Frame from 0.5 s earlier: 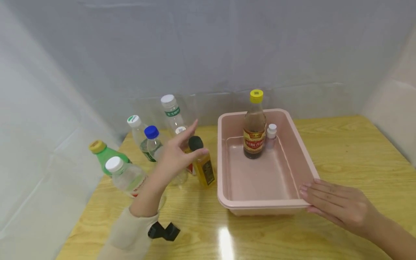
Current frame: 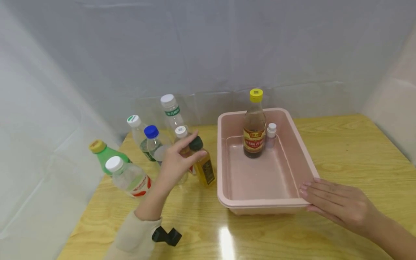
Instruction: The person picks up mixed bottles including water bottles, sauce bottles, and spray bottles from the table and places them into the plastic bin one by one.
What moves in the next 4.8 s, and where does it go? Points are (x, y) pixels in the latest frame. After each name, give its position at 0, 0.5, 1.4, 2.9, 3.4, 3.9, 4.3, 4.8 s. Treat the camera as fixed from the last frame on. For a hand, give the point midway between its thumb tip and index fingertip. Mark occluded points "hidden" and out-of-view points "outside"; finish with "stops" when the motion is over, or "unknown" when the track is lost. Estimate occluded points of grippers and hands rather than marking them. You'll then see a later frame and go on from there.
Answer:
small olive oil bottle with dark green cap: (204, 164) (203, 164) (203, 164) (199, 146) (199, 137) (202, 122) (214, 116) (227, 119)
left hand: (197, 142) (198, 142) (199, 142) (195, 120) (194, 110) (198, 93) (210, 85) (225, 88)

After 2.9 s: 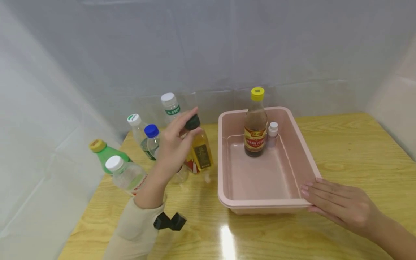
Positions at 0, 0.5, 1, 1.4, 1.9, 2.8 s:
small olive oil bottle with dark green cap: (200, 146) (200, 137) (203, 122) (214, 116) (228, 119) (230, 124)
left hand: (196, 120) (195, 110) (198, 92) (211, 84) (225, 87) (230, 98)

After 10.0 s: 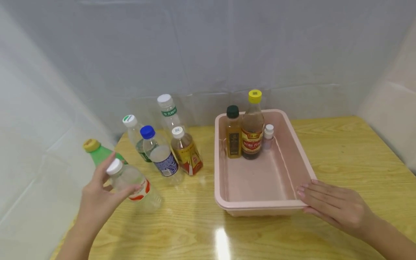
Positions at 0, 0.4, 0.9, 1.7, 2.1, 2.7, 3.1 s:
clear bottle with white cap and red-white label: (135, 184) (143, 185) (156, 185) (171, 173) (167, 161) (180, 150) hidden
left hand: (125, 169) (135, 169) (149, 168) (163, 156) (157, 145) (171, 132) unknown

